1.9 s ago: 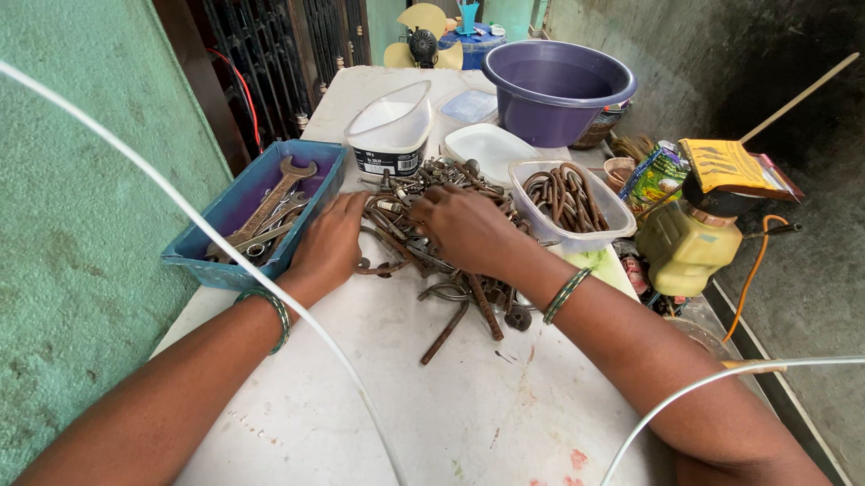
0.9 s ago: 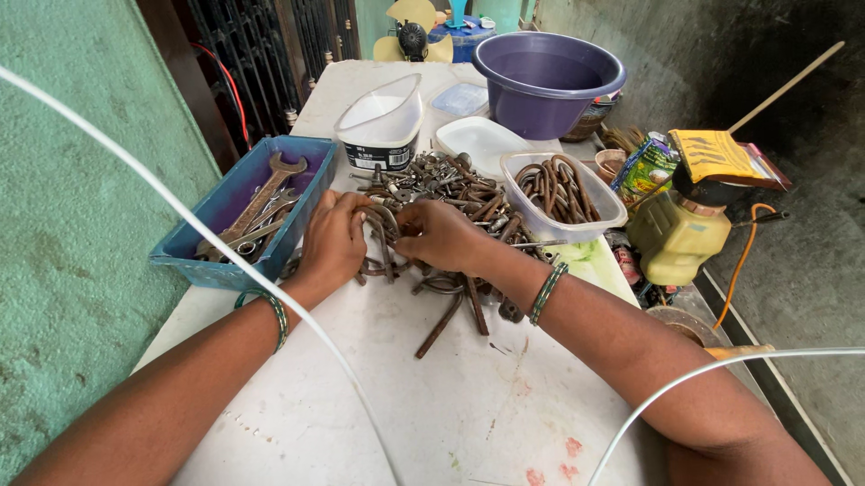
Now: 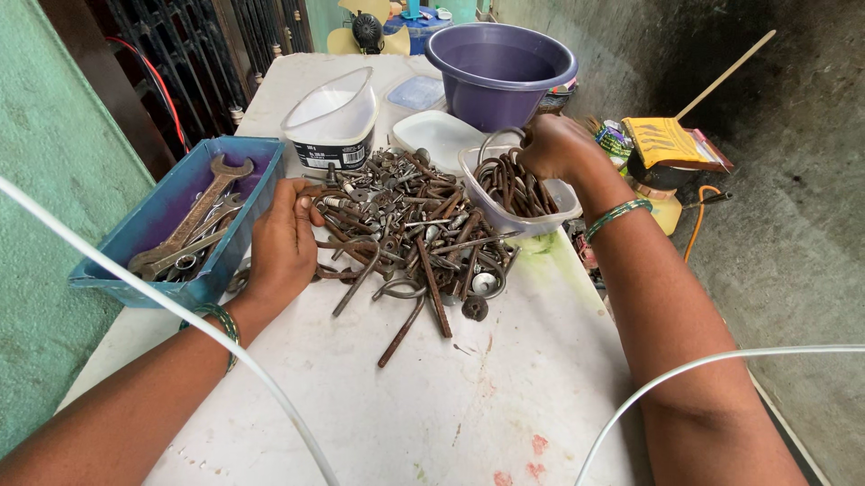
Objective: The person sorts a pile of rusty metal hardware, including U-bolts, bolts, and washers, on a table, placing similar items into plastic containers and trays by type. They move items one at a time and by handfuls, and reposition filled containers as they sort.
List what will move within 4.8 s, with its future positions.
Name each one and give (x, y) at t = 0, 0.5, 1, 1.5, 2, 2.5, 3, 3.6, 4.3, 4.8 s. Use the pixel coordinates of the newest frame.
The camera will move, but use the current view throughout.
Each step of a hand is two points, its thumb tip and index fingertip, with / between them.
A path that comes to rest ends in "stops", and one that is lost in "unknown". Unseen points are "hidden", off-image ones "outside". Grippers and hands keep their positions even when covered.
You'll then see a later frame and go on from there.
rusty hook bolt: hidden hidden hidden (327, 202) (427, 111) (497, 168) hidden hidden hidden hidden
gray J-shaped bolt: (359, 274) (359, 274) (359, 274) (359, 274) (359, 274) (349, 288) (366, 259) (460, 122) hidden hidden
left hand: (307, 197)/(311, 188) (309, 199)/(313, 188) (307, 201)/(311, 191) (311, 202)/(314, 194) (327, 226)/(327, 214) (351, 248)/(352, 245) (337, 217)/(332, 216) (352, 254)/(353, 242) (340, 248)/(339, 244) (297, 236)/(318, 227)
right hand: (531, 157)/(535, 151) (511, 168)/(513, 168) (502, 157)/(502, 151) (359, 252)/(349, 234) (468, 123)/(461, 105) (529, 150)/(537, 150) (364, 223)/(380, 196) (487, 128)/(492, 113) (497, 155)/(498, 148) (450, 206)/(446, 210)

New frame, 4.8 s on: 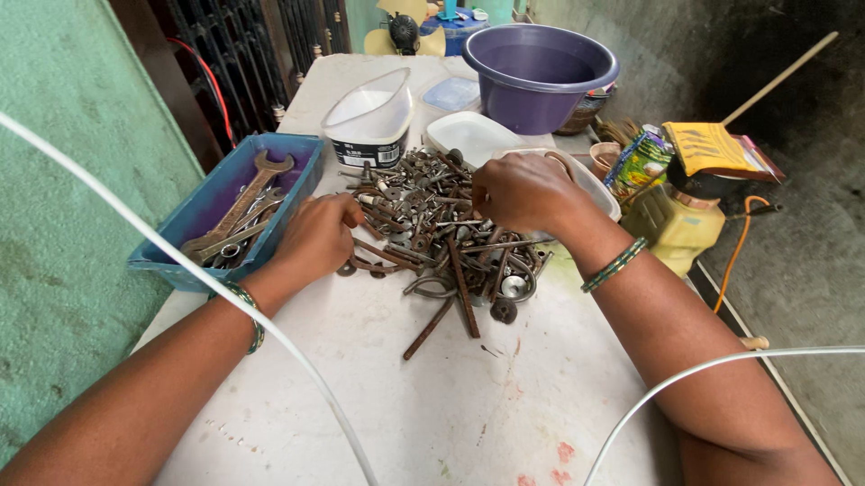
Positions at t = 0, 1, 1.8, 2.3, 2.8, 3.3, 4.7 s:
long rusty J-shaped bolt: (428, 327) (364, 247) (406, 197) (522, 116) hidden hidden hidden
gray U-bolt: (427, 290) (427, 290) (427, 290) (429, 296) (429, 254) (391, 216) hidden
left hand: (338, 228)/(358, 221) (430, 321)/(411, 319) (408, 211)/(396, 201) (453, 309)/(424, 288) (424, 237)/(410, 248) (378, 209)/(377, 216) (378, 236)/(373, 215)
right hand: (487, 204)/(483, 208) (515, 155)/(507, 151) (400, 171)/(413, 204) (542, 121)/(546, 116) (507, 149)/(512, 147) (399, 223)/(400, 210) (478, 195)/(471, 194)

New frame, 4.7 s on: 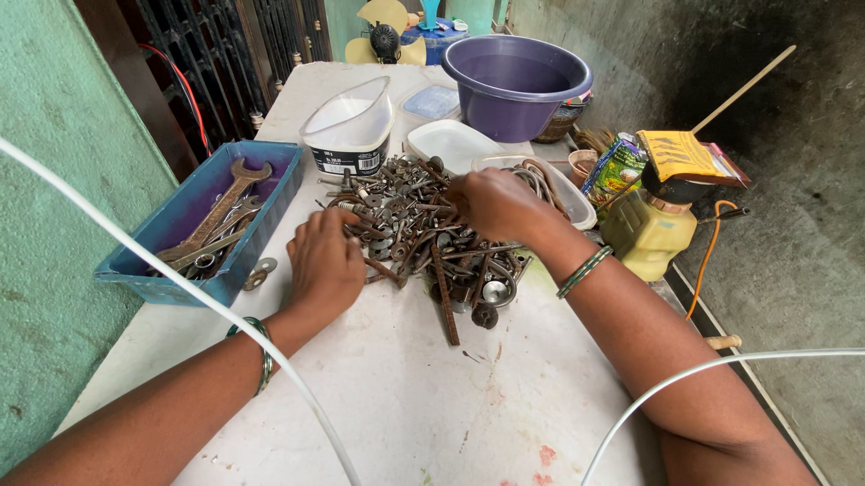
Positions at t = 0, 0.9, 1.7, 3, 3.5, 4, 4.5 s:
thick rusty threaded rod: (445, 297) (439, 326) stops
left hand: (356, 244)/(351, 223) (382, 222)/(360, 213) (438, 297)/(417, 225) (418, 271)/(383, 219) stops
right hand: (456, 203)/(450, 202) (415, 250)/(415, 217) (481, 208)/(465, 202) (549, 137)/(554, 136) (508, 152)/(525, 158) (510, 171)/(515, 159) (462, 224)/(446, 206)

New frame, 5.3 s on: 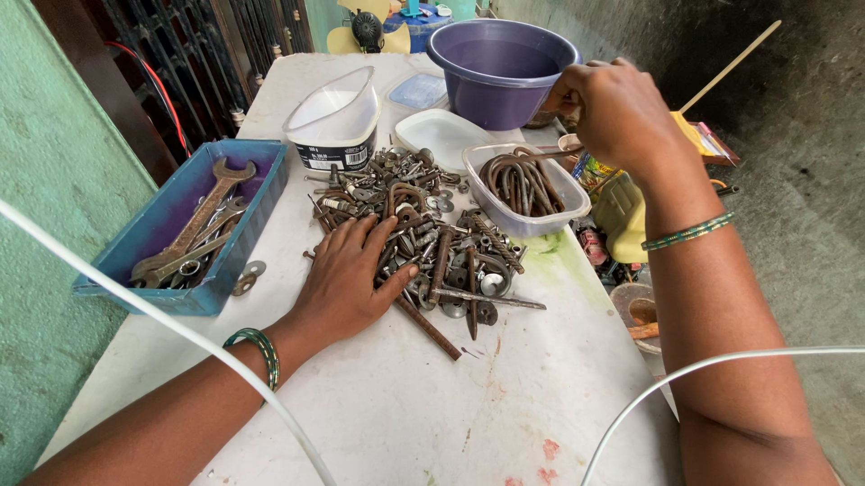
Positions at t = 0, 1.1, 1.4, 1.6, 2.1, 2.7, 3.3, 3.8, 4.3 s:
rusty U-bolt: (551, 135) (546, 160) (537, 175) (537, 175) hidden hidden hidden hidden hidden
rusty U-bolt: (400, 194) (400, 194) (400, 194) (400, 194) (400, 194) (400, 194) (400, 194) (400, 194) (435, 176)
left hand: (410, 270)/(385, 217) (410, 269)/(385, 217) (410, 269)/(385, 217) (411, 269)/(386, 217) (410, 272)/(381, 219) (413, 275)/(395, 223) (410, 274)/(394, 224) (413, 276)/(402, 227) (413, 275)/(415, 229)
right hand: (587, 115)/(553, 101) (560, 145)/(540, 129) (558, 150)/(524, 130) (547, 135)/(525, 124) (431, 211)/(402, 188) (425, 214)/(425, 210) (557, 150)/(546, 137) (490, 146)/(478, 137) (454, 181)/(445, 173)

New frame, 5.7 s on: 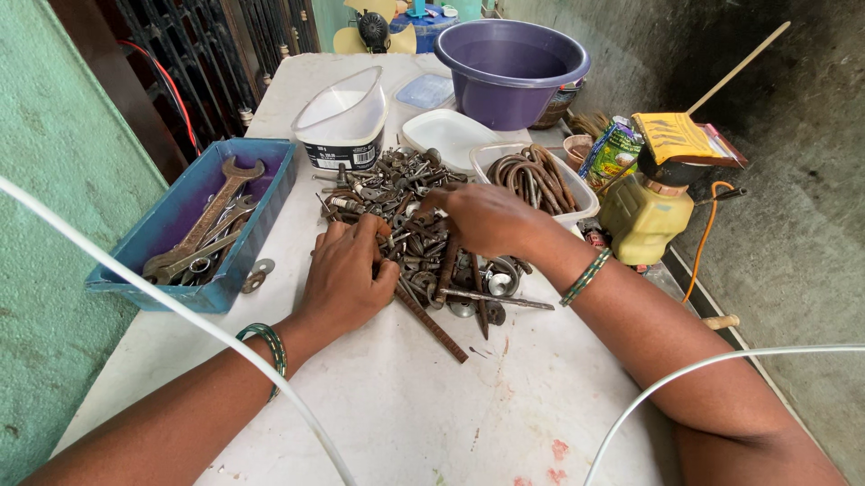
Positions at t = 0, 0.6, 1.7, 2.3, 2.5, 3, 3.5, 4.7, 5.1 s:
thick rusty threaded rod: (432, 324) (432, 324) (432, 324) (432, 324) (454, 346) hidden hidden hidden (406, 308)
long steel spike: (501, 298) (501, 298) (501, 298) (501, 298) (521, 278) hidden hidden hidden hidden
left hand: (388, 264)/(383, 236) (350, 234)/(344, 213) (348, 237)/(340, 213) (432, 288)/(435, 265) (472, 356)/(470, 309) (473, 359)/(491, 309) (442, 296)/(455, 265) (451, 294)/(448, 250) (353, 181)/(350, 129)
right hand: (450, 222)/(423, 207) (490, 229)/(496, 238) (466, 194)/(448, 187) (481, 315)/(476, 288) (466, 286)/(459, 267) (435, 246)/(430, 235) (494, 258)/(492, 239) (573, 177)/(579, 185) (572, 173)/(577, 182)

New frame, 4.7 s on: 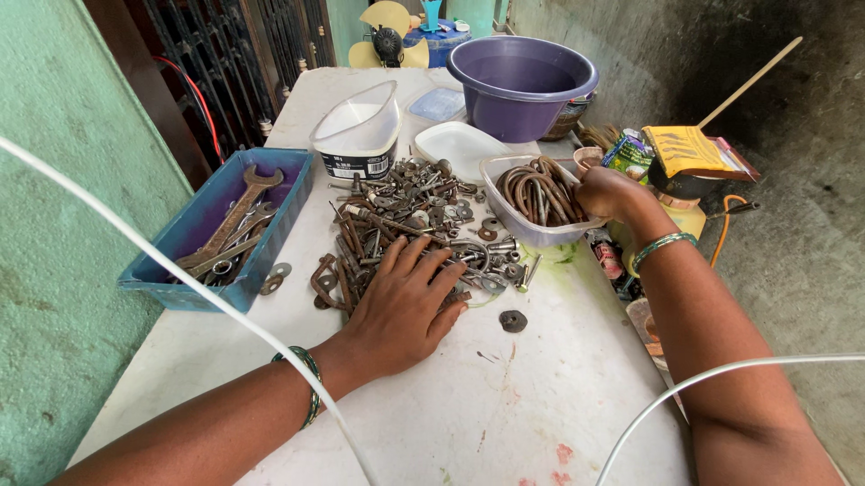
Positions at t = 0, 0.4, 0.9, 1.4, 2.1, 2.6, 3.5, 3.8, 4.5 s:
clear plastic container of U-bolts: (543, 198) (541, 199) (535, 208) (530, 199) (519, 131) (371, 84) (314, 72) (318, 81) (354, 124)
white tub with black label: (357, 155) (357, 155) (357, 155) (357, 155) (357, 155) (357, 155) (361, 154) (364, 158) (442, 126)
empty clear plastic container: (355, 117) (355, 117) (366, 119) (367, 81) (389, 121) (388, 118) (388, 114) (390, 112) (477, 94)
left hand: (459, 305)/(456, 262) (367, 197)/(364, 148) (340, 157)/(347, 151) (360, 142)/(376, 123) (461, 178)/(437, 98) (405, 159)/(362, 137) (348, 110)/(316, 109) (353, 110)/(323, 111) (379, 155)/(357, 152)
right hand: (580, 192)/(586, 199) (580, 187)/(584, 196) (569, 206)/(565, 197) (560, 188)/(562, 205) (568, 125)/(561, 140) (450, 84)/(450, 109) (398, 189)/(383, 163) (405, 162)/(394, 153) (479, 153)/(476, 128)

